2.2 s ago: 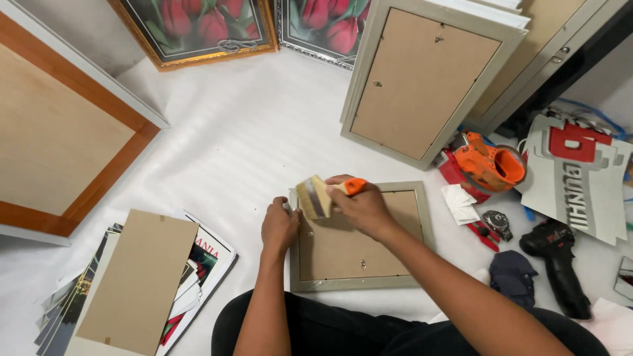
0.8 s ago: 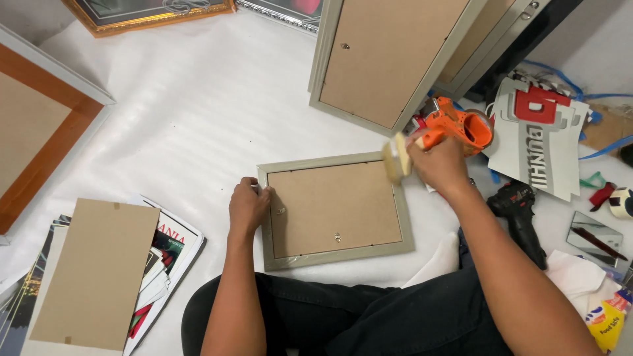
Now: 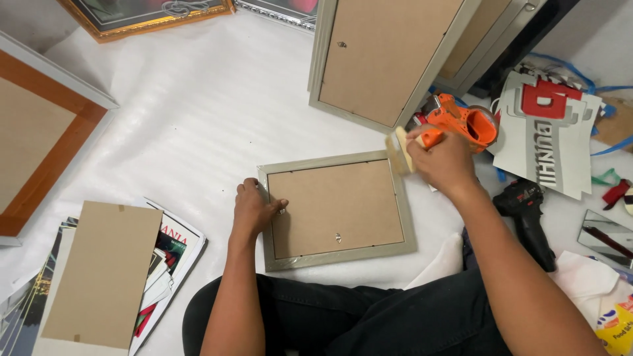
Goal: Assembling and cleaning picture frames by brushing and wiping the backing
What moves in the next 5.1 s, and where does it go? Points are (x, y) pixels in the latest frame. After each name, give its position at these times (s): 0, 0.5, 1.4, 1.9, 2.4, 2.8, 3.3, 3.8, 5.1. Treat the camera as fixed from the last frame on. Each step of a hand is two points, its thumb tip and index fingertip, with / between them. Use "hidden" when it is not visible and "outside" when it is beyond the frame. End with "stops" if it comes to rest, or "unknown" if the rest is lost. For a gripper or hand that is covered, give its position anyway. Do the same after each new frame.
paintbrush with orange-tipped handle: (408, 147) (385, 152) (356, 208) (359, 196) (356, 189) (336, 229) (308, 250) (318, 211) (420, 137)
left hand: (286, 204)/(257, 186) (284, 204)/(256, 186) (283, 200)/(256, 187) (281, 199)/(255, 187) (273, 194)/(256, 186) (270, 197)/(257, 186) (270, 214)/(257, 200) (273, 211)/(259, 199) (277, 201)/(260, 202)
right hand: (409, 148)/(406, 142) (389, 164)/(381, 151) (363, 202)/(357, 196) (369, 193)/(360, 184) (367, 188)/(360, 179) (347, 215)/(340, 207) (311, 237)/(308, 231) (326, 209)/(319, 197) (420, 143)/(419, 133)

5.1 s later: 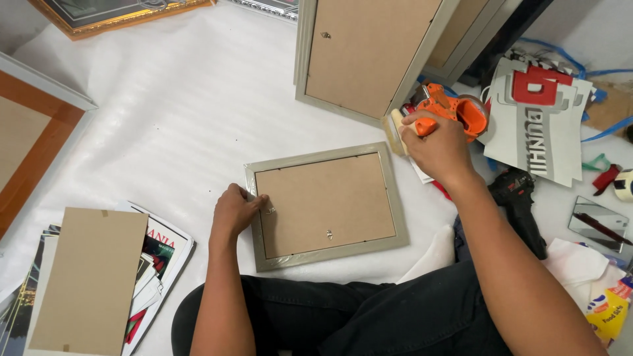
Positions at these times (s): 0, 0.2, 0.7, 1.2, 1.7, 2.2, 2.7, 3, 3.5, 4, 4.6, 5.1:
paintbrush with orange-tipped handle: (405, 130) (407, 141) (366, 166) (369, 190) (372, 191) (337, 189) (349, 169) (347, 180) (270, 192) (324, 176) (408, 142) (410, 141)
left hand: (264, 198)/(248, 200) (265, 199)/(248, 200) (265, 199)/(247, 202) (262, 197)/(246, 199) (263, 185)/(265, 187) (304, 205)/(308, 203) (286, 188)/(287, 186) (237, 167)/(224, 166) (233, 166)/(221, 167) (260, 191)/(250, 191) (261, 217)/(249, 196) (261, 218)/(250, 196)
right hand: (405, 135)/(403, 125) (410, 139)/(407, 134) (367, 172)/(364, 170) (367, 190)/(372, 196) (364, 187)/(378, 191) (331, 193)/(329, 193) (332, 176)/(323, 166) (336, 187)/(334, 175) (271, 192)/(269, 185) (330, 174)/(326, 166) (409, 144)/(406, 135) (400, 151)/(398, 151)

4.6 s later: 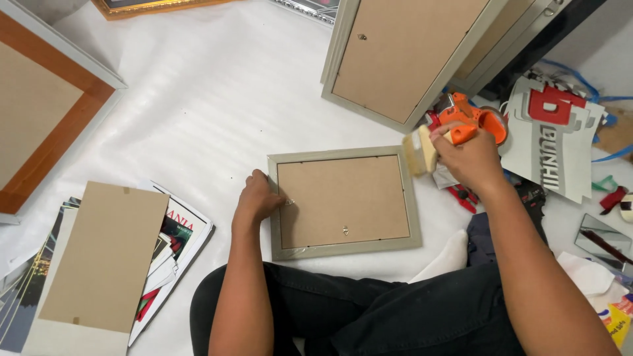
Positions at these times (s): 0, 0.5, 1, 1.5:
paintbrush with orange-tipped handle: (432, 145) (434, 145) (412, 159) (319, 226)
right hand: (433, 148)/(430, 139) (424, 154)/(421, 154) (406, 170)/(405, 171) (329, 225)/(322, 223)

